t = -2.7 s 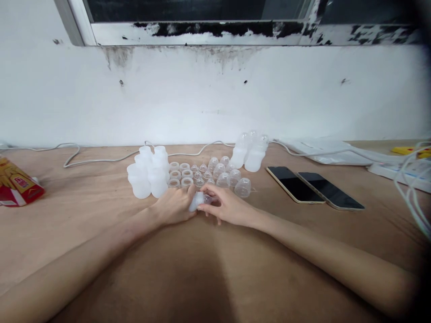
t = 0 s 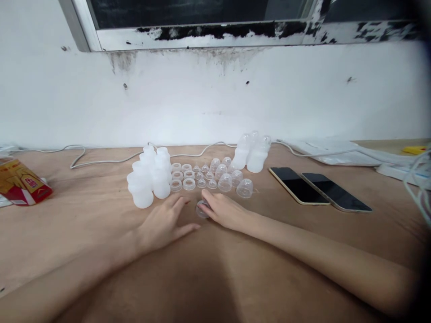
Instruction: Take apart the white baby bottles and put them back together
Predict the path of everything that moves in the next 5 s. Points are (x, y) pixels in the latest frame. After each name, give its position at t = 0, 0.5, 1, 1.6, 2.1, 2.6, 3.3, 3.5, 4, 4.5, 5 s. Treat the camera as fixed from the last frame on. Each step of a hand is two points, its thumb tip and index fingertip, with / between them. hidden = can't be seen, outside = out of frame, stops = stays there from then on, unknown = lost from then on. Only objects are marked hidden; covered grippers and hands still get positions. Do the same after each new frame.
clear screw ring: (203, 209) (193, 199) (192, 194) stops
clear silicone nipple: (204, 205) (207, 188) (205, 189) stops
white bottle body: (257, 159) (257, 159) (257, 159) (258, 159) (219, 215) (200, 214) (186, 199) (189, 199) (191, 201) (193, 200) (195, 200)
clear dome cap: (265, 143) (265, 143) (265, 143) (266, 141) (244, 206) (229, 207) (230, 191) (230, 189) hidden hidden hidden
clear screw ring: (262, 148) (262, 148) (262, 148) (264, 146) (232, 209) (211, 211) (194, 194) (197, 195) (200, 196) stops
clear silicone nipple: (265, 141) (265, 141) (265, 141) (255, 171) (243, 205) (220, 207) (199, 190) (201, 190) (206, 193) (205, 189) (208, 192)
left hand: (193, 221)/(191, 204) (196, 203)/(194, 195) (193, 199)/(190, 189) (194, 200)/(193, 185) (233, 225)/(221, 201) (218, 221)/(211, 201) (207, 200)/(197, 186) (208, 205)/(197, 185) (207, 207)/(200, 182) (206, 207)/(200, 178) (206, 208)/(202, 179)
right hand: (202, 205)/(205, 205) (205, 189)/(207, 190) (203, 191)/(203, 183) (259, 146)/(266, 137) (231, 207)/(236, 201) (217, 212)/(225, 203) (228, 196)/(226, 182) (217, 189)/(220, 184) (196, 198)/(196, 194) (200, 187)/(201, 187) (202, 195)/(201, 192)

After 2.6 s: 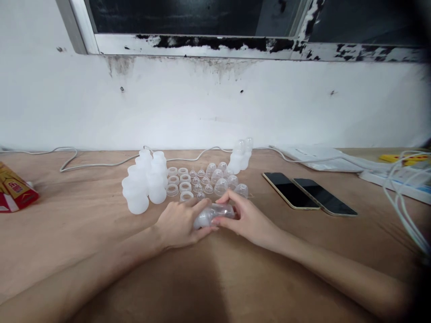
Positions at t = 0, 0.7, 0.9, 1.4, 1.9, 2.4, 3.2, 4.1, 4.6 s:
white bottle body: (197, 220) (182, 204) (185, 204) (187, 206) (190, 205) (192, 205) (160, 210) (154, 193) (154, 193)
clear dome cap: (226, 212) (226, 196) (226, 194) hidden hidden hidden (228, 196) stops
clear screw ring: (208, 216) (191, 199) (193, 199) (197, 201) (197, 199) (199, 201) (204, 224) (201, 221) (197, 219)
clear silicone nipple: (217, 213) (195, 195) (198, 195) (203, 198) (202, 194) (204, 197) (206, 222) (204, 219) (199, 215)
left hand: (215, 226)/(207, 205) (204, 205)/(193, 190) (204, 211)/(194, 190) (203, 212)/(196, 187) (203, 212)/(197, 182) (203, 213)/(199, 184) (172, 211)/(163, 189) (160, 200)/(159, 179) (192, 233)/(191, 205)
right hand: (214, 218)/(221, 208) (224, 201)/(222, 186) (214, 194)/(216, 189) (193, 203)/(193, 199) (197, 192)/(198, 192) (199, 200)/(198, 197) (211, 232)/(197, 221) (204, 231)/(194, 217) (196, 218)/(198, 215)

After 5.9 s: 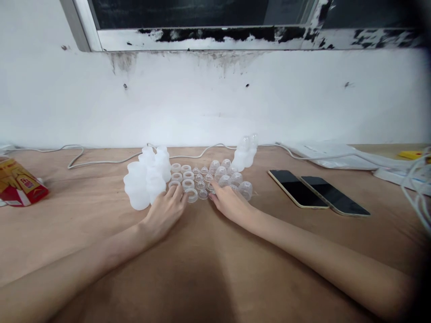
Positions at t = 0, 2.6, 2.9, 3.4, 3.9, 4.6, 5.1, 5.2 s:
white bottle body: (238, 160) (238, 155) (213, 160) (200, 221) (183, 208) (188, 213) (196, 206) (196, 206)
clear dome cap: (245, 142) (243, 139) (238, 136) (224, 213) (251, 210) (236, 199) hidden hidden
clear screw ring: (243, 147) (241, 144) (229, 143) (213, 215) (192, 204) (196, 209) (204, 202) (205, 201)
clear silicone nipple: (245, 140) hidden (238, 135) (223, 213) (198, 199) (204, 205) (213, 198) (213, 198)
left hand: (178, 202)/(184, 200) (129, 150)/(143, 156) (156, 136)/(158, 124) (212, 227)/(211, 211) (202, 213)/(194, 196) (206, 220)/(199, 195) (212, 216)/(204, 188) (211, 214)/(204, 188)
right hand: (213, 195)/(211, 186) (238, 143)/(234, 132) (225, 141)/(223, 126) (209, 219)/(214, 215) (246, 218)/(249, 205) (225, 196)/(231, 186) (201, 202)/(218, 208) (201, 204)/(216, 208)

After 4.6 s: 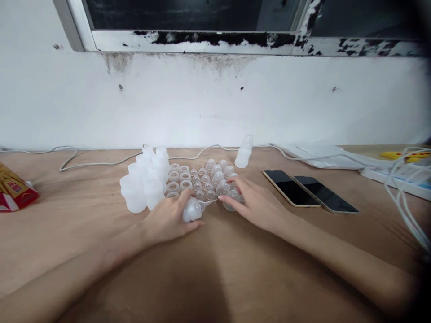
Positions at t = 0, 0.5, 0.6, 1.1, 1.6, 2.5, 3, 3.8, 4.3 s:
white bottle body: (185, 214) (192, 207) (193, 206) (193, 205) (195, 204) (197, 205) (170, 205) (127, 204) (127, 204)
clear screw ring: (193, 209) (201, 202) (202, 202) (201, 201) (202, 200) (204, 200) (216, 219) (212, 226) (196, 216)
clear silicone nipple: (201, 205) (209, 199) (210, 198) (208, 197) (207, 194) (211, 197) (218, 216) (213, 221) (199, 210)
left hand: (202, 220)/(196, 196) (209, 216)/(201, 188) (208, 214)/(201, 188) (206, 212)/(203, 186) (209, 214)/(205, 185) (211, 213)/(204, 188) unknown
right hand: (221, 197)/(227, 186) (198, 203)/(215, 208) (198, 204)/(212, 208) (199, 205)/(199, 202) (205, 203)/(198, 190) (206, 203)/(201, 194) (221, 226)/(208, 218) (206, 223)/(206, 221) (201, 210)/(195, 206)

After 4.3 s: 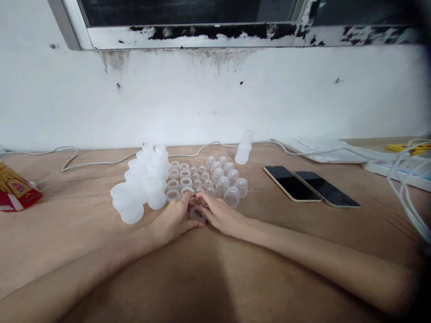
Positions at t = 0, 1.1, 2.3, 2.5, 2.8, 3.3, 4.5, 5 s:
clear screw ring: (197, 214) (191, 204) stops
clear silicone nipple: (199, 208) (204, 200) stops
white bottle body: (242, 153) (242, 153) (242, 153) (242, 153) (245, 147) (190, 210) (177, 208) (189, 208)
clear dome cap: (248, 136) (248, 136) hidden hidden (251, 133) (229, 201) (247, 197) (246, 193)
clear screw ring: (246, 143) (246, 143) hidden hidden (249, 138) (216, 203) (186, 201) (197, 203)
clear silicone nipple: (248, 135) (248, 135) hidden hidden hidden (228, 200) (190, 197) (205, 197)
left hand: (201, 223)/(199, 202) (194, 212)/(195, 204) (159, 197)/(173, 187) (172, 201)/(184, 192) (185, 208)/(193, 194) (217, 215)/(217, 195) (195, 209)/(189, 192) (203, 212)/(199, 188)
right hand: (202, 207)/(195, 204) (204, 202)/(201, 198) (225, 152)/(226, 142) (236, 135)/(242, 122) (242, 137)/(247, 128) (213, 210)/(214, 198) (241, 205)/(243, 189) (201, 203)/(203, 195)

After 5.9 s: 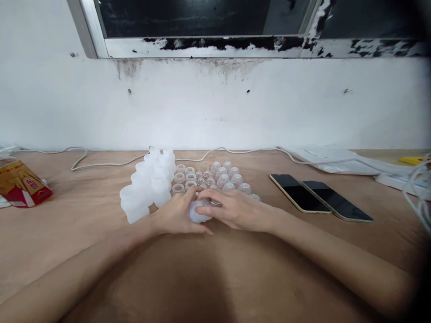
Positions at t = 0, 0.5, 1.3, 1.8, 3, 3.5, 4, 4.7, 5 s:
white bottle body: (193, 213) (192, 212) (176, 237) (156, 204) (156, 203) (159, 201) stops
clear screw ring: (202, 209) (203, 207) (212, 218) (217, 227) (214, 227) (214, 227) (203, 232) (179, 215) (180, 214)
clear silicone nipple: (209, 204) (211, 204) (222, 216) (220, 224) (216, 224) (216, 224) (208, 225) (221, 209) (219, 209)
left hand: (211, 235)/(206, 196) (212, 227)/(205, 192) (200, 247)/(197, 227) (164, 207)/(164, 191) (152, 211)/(131, 181) (154, 210)/(129, 182) (204, 242)/(203, 225) (175, 219)/(182, 221) (175, 218)/(185, 219)
right hand: (213, 218)/(198, 215) (215, 209)/(208, 208) (230, 223)/(222, 224) (222, 228)/(219, 222) (216, 228)/(215, 224) (215, 226)/(217, 225) (210, 227)/(210, 228) (221, 210)/(222, 207) (216, 200)/(217, 190)

